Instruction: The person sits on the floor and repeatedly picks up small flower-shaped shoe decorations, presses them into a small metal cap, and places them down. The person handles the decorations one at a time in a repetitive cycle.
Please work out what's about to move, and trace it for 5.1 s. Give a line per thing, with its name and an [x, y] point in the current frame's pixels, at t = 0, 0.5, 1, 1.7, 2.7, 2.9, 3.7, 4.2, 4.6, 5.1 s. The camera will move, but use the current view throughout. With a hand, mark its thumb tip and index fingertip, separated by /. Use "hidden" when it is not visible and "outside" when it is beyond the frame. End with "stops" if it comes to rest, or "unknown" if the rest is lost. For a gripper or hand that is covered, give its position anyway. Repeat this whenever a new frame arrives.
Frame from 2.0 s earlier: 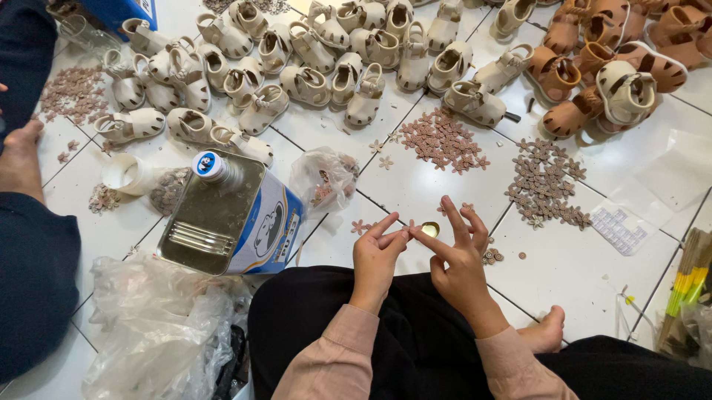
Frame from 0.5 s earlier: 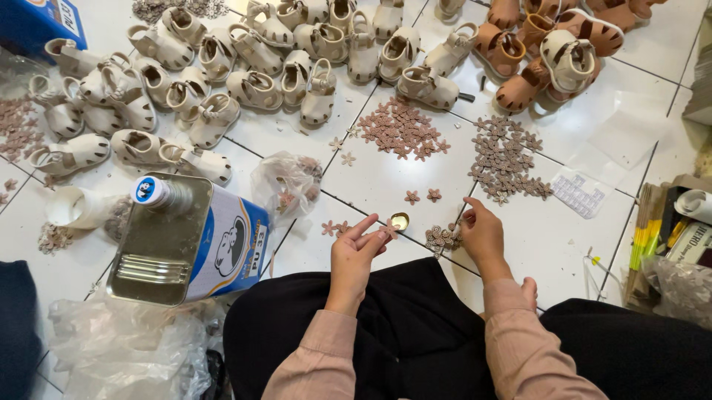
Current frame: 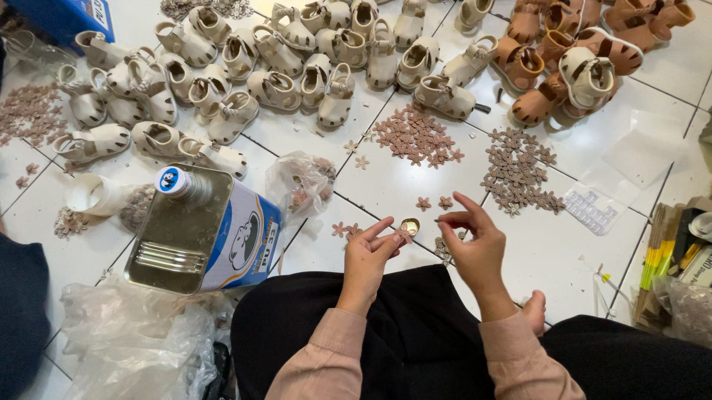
pink flower decoration: [404, 234] [402, 234] [397, 232] [396, 235] [403, 192] stops
left hand: [397, 237]/[393, 218] [396, 235]/[393, 216] [384, 232]/[386, 214] [384, 230]/[380, 210] [367, 220]/[348, 201] [357, 221]/[354, 216] [381, 212]/[397, 185] [388, 199]/[403, 181] [390, 198]/[403, 182] [383, 207]/[397, 185]
right hand: [442, 225]/[456, 192] [407, 238]/[415, 214] [444, 234]/[443, 208] [450, 233]/[443, 204] [427, 201]/[436, 189] [466, 214]/[474, 199] [414, 220]/[413, 175] [413, 214]/[409, 168] [415, 212]/[410, 170] [425, 211]/[413, 167]

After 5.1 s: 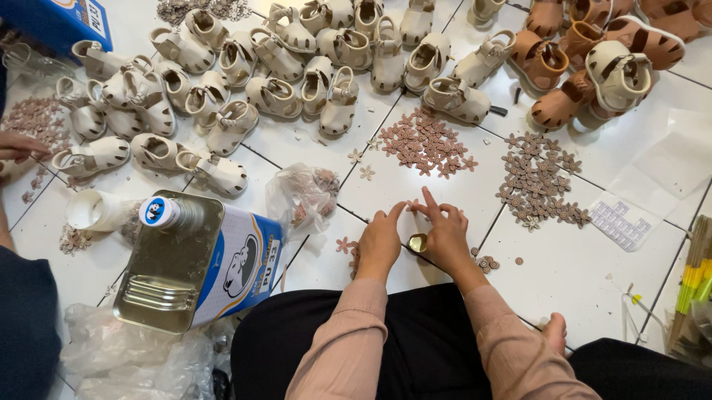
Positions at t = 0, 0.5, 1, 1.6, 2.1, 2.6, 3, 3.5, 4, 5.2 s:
pink flower decoration: hidden hidden hidden [383, 253] [381, 270] [384, 262] [386, 260] [392, 259] stops
left hand: [388, 227]/[403, 203] [398, 229]/[417, 208] [394, 228]/[414, 207] [384, 257]/[382, 234] [379, 278]/[376, 257] [382, 262]/[381, 255] [377, 261]/[381, 248] [384, 264]/[386, 248] [389, 263]/[383, 243] [383, 263]/[377, 242]
right hand: [435, 231]/[421, 185] [418, 234]/[417, 188] [435, 224]/[424, 180] [449, 267]/[433, 247] [434, 269]/[414, 247] [432, 270]/[412, 250] [444, 266]/[421, 242] [441, 275]/[417, 249] [456, 284]/[431, 257] [433, 290]/[400, 261]

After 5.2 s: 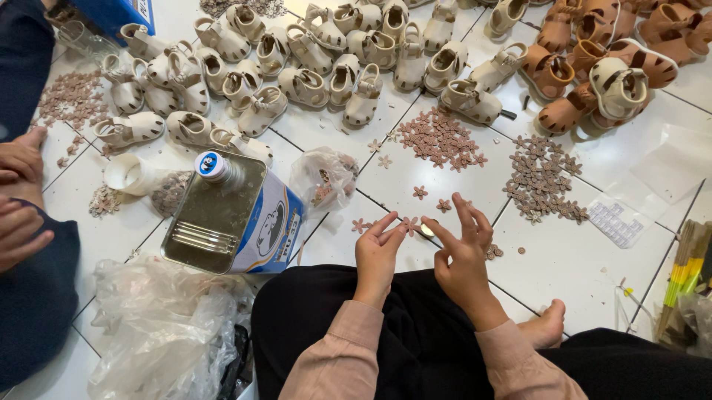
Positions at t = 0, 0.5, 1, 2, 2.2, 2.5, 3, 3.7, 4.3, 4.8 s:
pink flower decoration: [411, 226] [409, 224] [410, 223] [419, 229] [418, 230] [419, 231] [429, 236] [433, 241] stops
left hand: [403, 228]/[397, 213] [403, 228]/[397, 212] [403, 229]/[399, 212] [417, 231]/[414, 215] [416, 231]/[413, 216] [416, 232]/[413, 216] [425, 234]/[422, 218] [427, 238]/[426, 223] stops
right hand: [448, 253]/[422, 222] [442, 257]/[408, 229] [442, 254]/[409, 228] [483, 233]/[485, 203] [482, 232]/[482, 200] [481, 236]/[487, 209] [441, 239]/[455, 200] [458, 225]/[473, 196] [462, 231]/[464, 204] [454, 234]/[451, 211]

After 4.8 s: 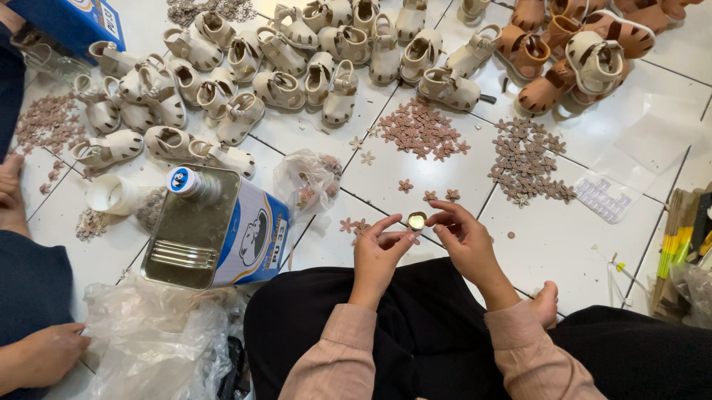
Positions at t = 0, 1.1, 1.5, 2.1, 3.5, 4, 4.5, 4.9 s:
pink flower decoration: [413, 237] [396, 197] stops
pink flower decoration: hidden hidden [392, 242] [389, 220] [398, 222] [396, 219] stops
left hand: [413, 235]/[402, 216] [333, 207]/[347, 205] [393, 243]/[386, 227] [384, 222]/[387, 216] [390, 222]/[387, 208] [388, 222]/[384, 206] stops
right hand: [435, 228]/[430, 204] [378, 253]/[370, 225] [397, 246]/[399, 212] [423, 235]/[415, 217] [438, 235]/[421, 211] [416, 249]/[396, 220] [424, 246]/[392, 218] [424, 246]/[389, 221]

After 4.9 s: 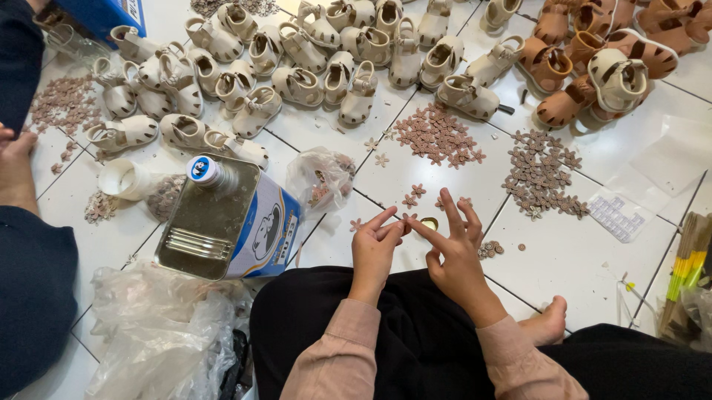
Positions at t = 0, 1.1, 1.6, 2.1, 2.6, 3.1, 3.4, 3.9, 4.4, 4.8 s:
pink flower decoration: [408, 221] [410, 222] [420, 229] [423, 230] [422, 233] [425, 234] [424, 235] [420, 231] [426, 242] [425, 244]
left hand: [399, 224]/[396, 208] [402, 224]/[398, 208] [414, 230]/[412, 214] [417, 229]/[413, 213] [418, 229]/[414, 212] [422, 233]/[418, 214] [421, 231]/[416, 214] [420, 228]/[408, 211] [426, 239]/[414, 213] [424, 243]/[413, 219]
right hand: [440, 252]/[408, 224] [453, 244]/[443, 217] [488, 235]/[486, 213] [474, 224]/[484, 199] [432, 233]/[447, 196] [432, 233]/[452, 198] [473, 221]/[485, 191] [460, 227]/[457, 205] [432, 238]/[431, 219] [431, 241]/[430, 221]

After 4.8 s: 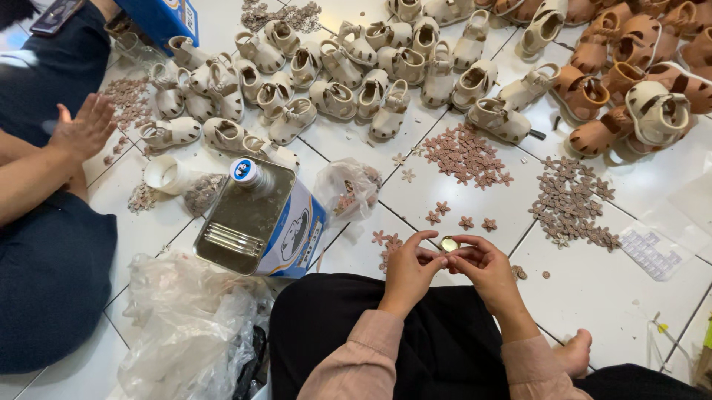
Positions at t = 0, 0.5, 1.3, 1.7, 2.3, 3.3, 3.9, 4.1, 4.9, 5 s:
pink flower decoration: [447, 261] [474, 243] [475, 228] [475, 228] [475, 228] [475, 228] [475, 228] [475, 228] [475, 228] hidden
left hand: [446, 259]/[437, 235] [431, 240]/[411, 212] [405, 238]/[395, 231] [410, 237]/[403, 237] [409, 237]/[404, 239] [419, 250]/[420, 245] [430, 238]/[434, 224] [430, 238]/[432, 223] stops
right hand: [454, 258]/[454, 239] [487, 240]/[494, 225] [473, 256]/[468, 237] [466, 262]/[453, 237] [466, 261]/[451, 240] [479, 257]/[466, 235] [466, 265]/[452, 238] [459, 266]/[444, 237] [466, 269]/[444, 237] [464, 269]/[436, 239]

